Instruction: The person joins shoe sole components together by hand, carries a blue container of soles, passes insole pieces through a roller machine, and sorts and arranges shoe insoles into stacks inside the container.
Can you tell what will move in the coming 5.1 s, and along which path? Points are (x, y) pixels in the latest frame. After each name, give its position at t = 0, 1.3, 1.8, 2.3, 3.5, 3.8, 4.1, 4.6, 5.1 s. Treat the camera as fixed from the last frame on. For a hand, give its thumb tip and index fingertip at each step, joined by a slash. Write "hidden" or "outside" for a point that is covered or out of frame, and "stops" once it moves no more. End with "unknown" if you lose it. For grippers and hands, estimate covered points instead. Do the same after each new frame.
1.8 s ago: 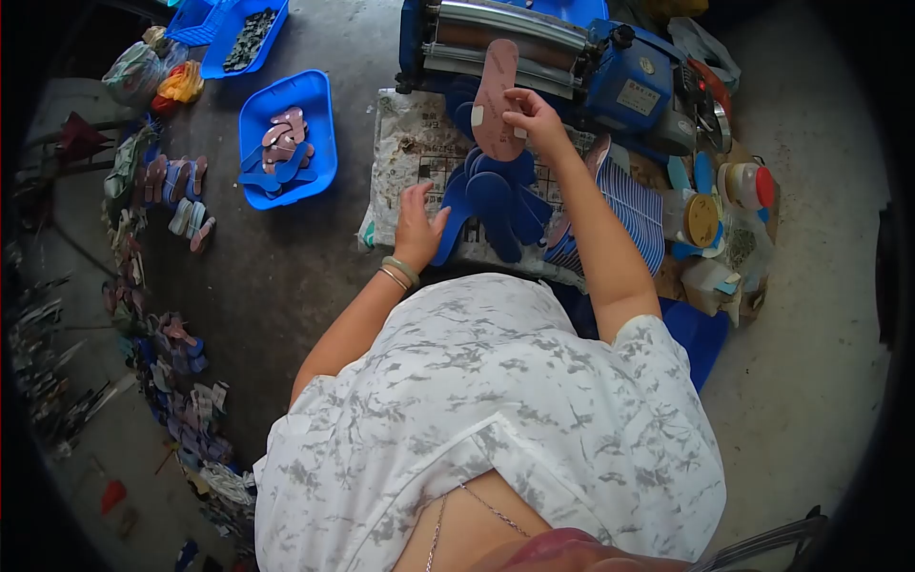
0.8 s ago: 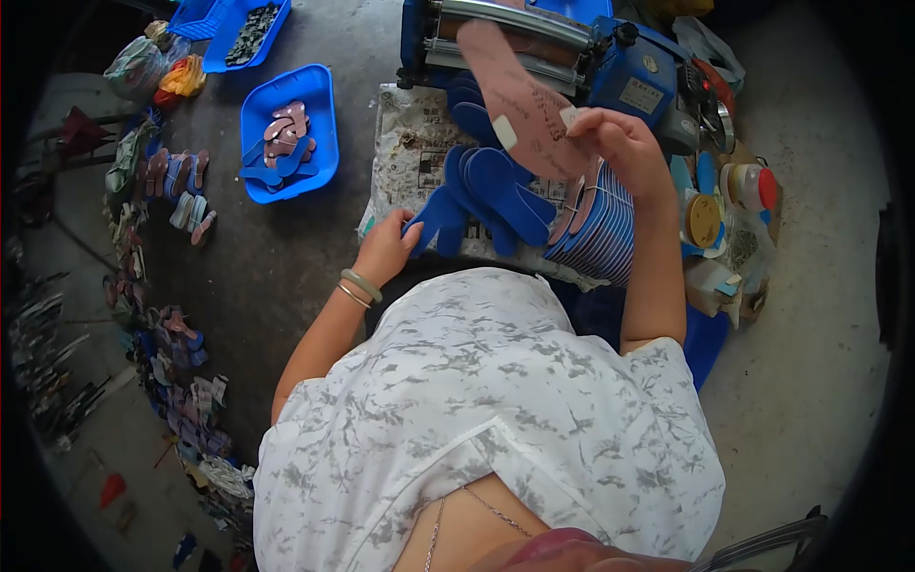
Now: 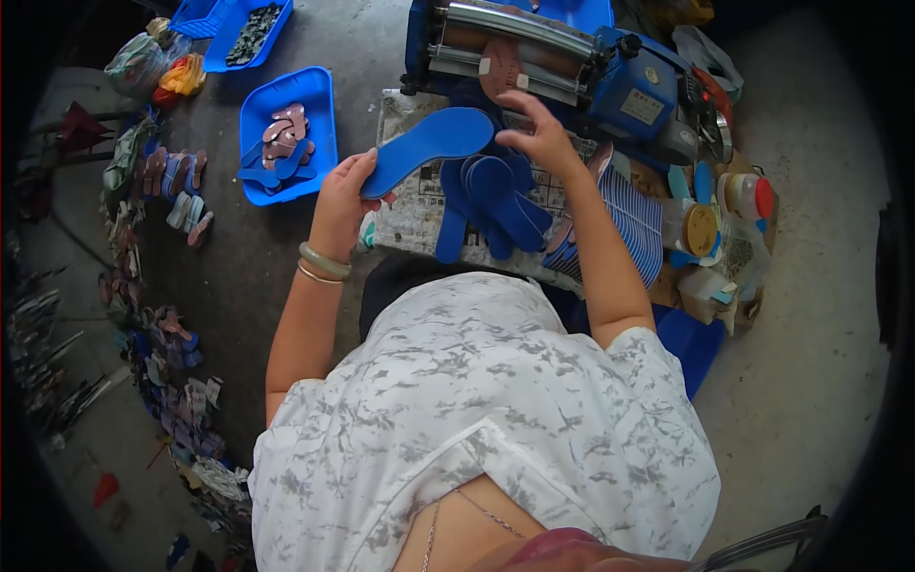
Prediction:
pink and blue insole: (426, 146) (505, 66) hidden hidden hidden hidden hidden hidden hidden
pink and blue insole: (453, 222) (457, 219) (392, 167) (501, 124) hidden hidden hidden hidden hidden
pink and blue insole: (502, 200) (502, 200) (502, 200) (502, 200) (502, 112) (529, 92) (541, 68) (541, 68) hidden
pink and blue insole: hidden hidden hidden hidden (485, 204) (478, 212) (492, 213) (478, 151) (512, 91)
pink and blue insole: hidden hidden hidden hidden hidden hidden hidden (504, 188) (494, 209)
left hand: (367, 153)/(383, 160) (447, 248)/(443, 251) (349, 205)/(353, 194) (438, 167)/(429, 115) (480, 131)/(491, 135) (505, 94)/(515, 103) (484, 177)/(470, 183) (462, 178)/(461, 169) (505, 101)/(499, 97)
right hand: (502, 133)/(503, 98) (508, 203)/(519, 157) (493, 170)/(492, 164) (525, 153)/(512, 141) (512, 232)/(519, 201) (517, 233)/(514, 222) (537, 211)/(531, 207) (507, 203)/(515, 179) (519, 227)/(521, 211)

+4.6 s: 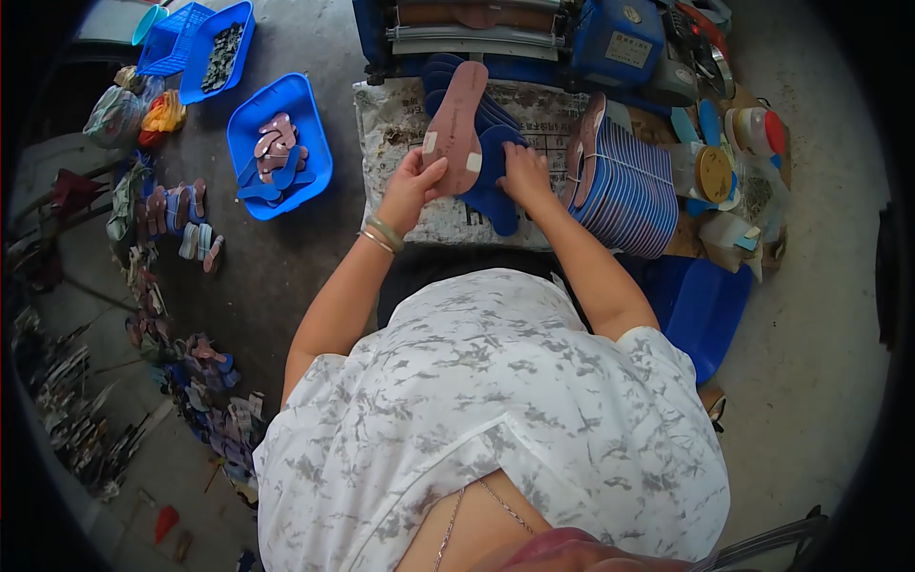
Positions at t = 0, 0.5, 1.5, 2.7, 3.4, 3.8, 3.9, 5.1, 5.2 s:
pink and blue insole: (456, 129) (480, 58) hidden hidden hidden hidden hidden hidden hidden
pink and blue insole: (496, 160) (488, 186) (474, 70) hidden hidden hidden hidden hidden hidden
pink and blue insole: hidden (502, 163) (498, 179) (481, 70) (483, 18) hidden hidden hidden hidden
pink and blue insole: hidden (450, 175) (450, 175) (456, 185) (464, 119) (472, 72) (475, 62) hidden hidden
pink and blue insole: hidden hidden hidden hidden (492, 129) (496, 138) (488, 139) (466, 68) (472, 57)
left hand: (443, 161)/(443, 152) (474, 70)/(469, 68) (460, 83)/(460, 78) (472, 79)/(470, 71) (442, 142)/(446, 133) (462, 87)/(463, 86) (465, 73)/(467, 71) (467, 85)/(479, 85) (474, 73)/(488, 73)
right hand: (503, 175)/(507, 149) (517, 200)/(517, 183) (512, 144)/(522, 127) (485, 209)/(486, 184) (518, 144)/(524, 118) (513, 152)/(519, 134) stops

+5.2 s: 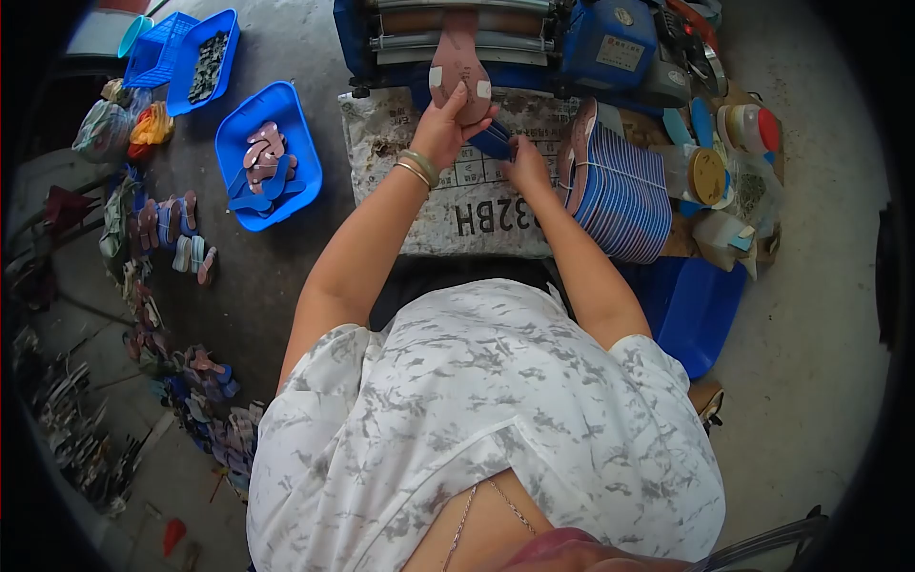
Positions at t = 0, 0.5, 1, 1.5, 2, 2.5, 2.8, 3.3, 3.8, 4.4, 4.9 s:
pink and blue insole: (459, 69) (459, 41) hidden hidden hidden hidden hidden hidden hidden hidden hidden
pink and blue insole: (489, 140) (473, 149) (453, 88) (452, 61) (451, 29) hidden hidden hidden hidden hidden hidden
pink and blue insole: hidden (457, 106) (481, 131) (469, 124) (472, 138) (452, 77) (451, 55) (451, 55) (451, 55) hidden hidden
pink and blue insole: hidden hidden hidden hidden (453, 95) (488, 131) (491, 163) (442, 146) (472, 55) outside outside
left hand: (461, 85)/(475, 84) (457, 163)/(450, 115) (439, 135)/(438, 122) (448, 75)/(441, 69) (430, 168)/(431, 138) (449, 103)/(456, 102) (462, 95)/(425, 62) (432, 182)/(432, 160) (322, 278)/(330, 278) (227, 322)/(230, 322) (132, 196)/(134, 198)
right hand: (502, 163)/(513, 147) (507, 156)/(507, 151) (491, 136)/(499, 125) (488, 138)/(493, 129) (523, 117)/(508, 128) (496, 139)/(505, 129) (528, 164)/(529, 158) (484, 203)/(476, 184) (466, 115)/(464, 103) (292, 182)/(294, 178) (263, 104)/(267, 103)

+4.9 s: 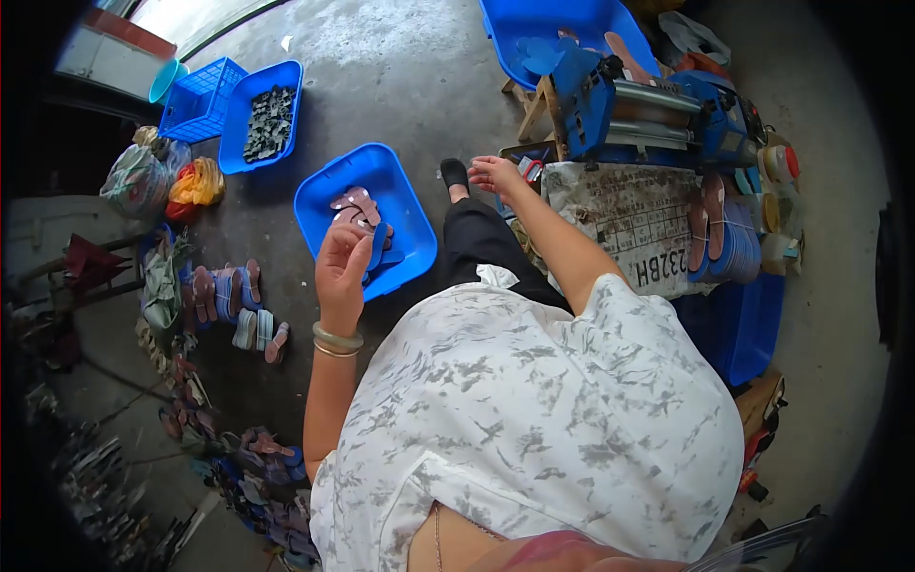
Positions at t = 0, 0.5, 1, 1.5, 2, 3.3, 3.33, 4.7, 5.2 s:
left hand: (364, 242)/(365, 246) outside unknown
right hand: (473, 161)/(471, 161) (441, 50)/(441, 54) (479, 36)/(480, 40) (516, 48)/(517, 52) (544, 64)/(544, 69) (533, 51)/(535, 57) (536, 52)/(539, 61) outside/(539, 2) outside/(515, 8)

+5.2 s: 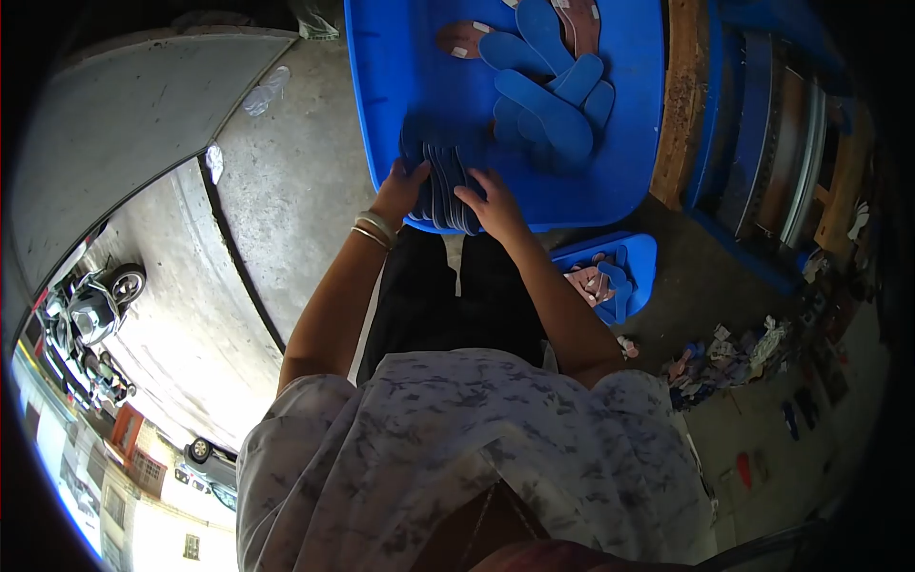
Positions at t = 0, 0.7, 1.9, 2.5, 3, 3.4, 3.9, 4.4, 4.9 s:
left hand: (425, 162)/(415, 163) (515, 100)/(492, 87) (551, 133)/(523, 115) (510, 227)/(484, 208) (512, 221)/(493, 203) (513, 204)/(489, 187) (503, 208)/(483, 179) (466, 153)/(465, 149) (468, 151)/(462, 149)
right hand: (457, 191)/(468, 170) (574, 161)/(577, 154) (583, 146)/(576, 141) (553, 181)/(559, 178) (569, 173)/(574, 159) (550, 106)/(547, 98) (580, 104)/(574, 97) (582, 112)/(575, 105) (612, 139)/(606, 130)

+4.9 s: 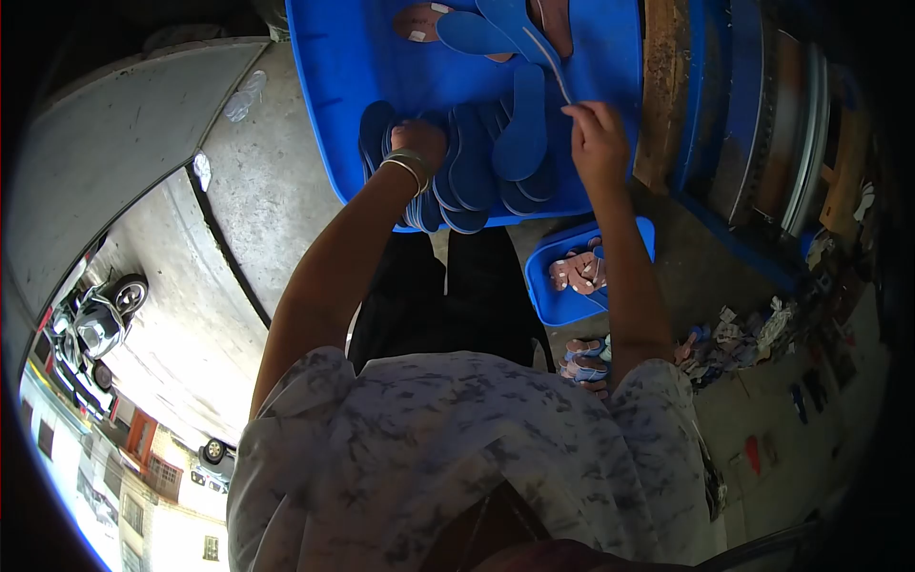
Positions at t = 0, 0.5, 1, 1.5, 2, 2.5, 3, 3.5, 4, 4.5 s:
left hand: (428, 144)/(423, 142) (264, 180)/(243, 159) (310, 157)/(305, 158) (338, 56)/(346, 57) (408, 60)/(402, 26) (419, 36)/outside (446, 77)/(421, 29) (524, 220)/(498, 163) (520, 188)/(509, 139) (517, 216)/(524, 231)
right hand: (578, 118)/(569, 109) (493, 62)/(506, 28) (512, 51)/(500, 10) (489, 68)/(463, 29) (493, 52)/(506, 13) (555, 37)/(559, 26) (597, 134)/(613, 124) (510, 8)/(531, 1) (593, 129)/(603, 115) (578, 216)/(598, 193)

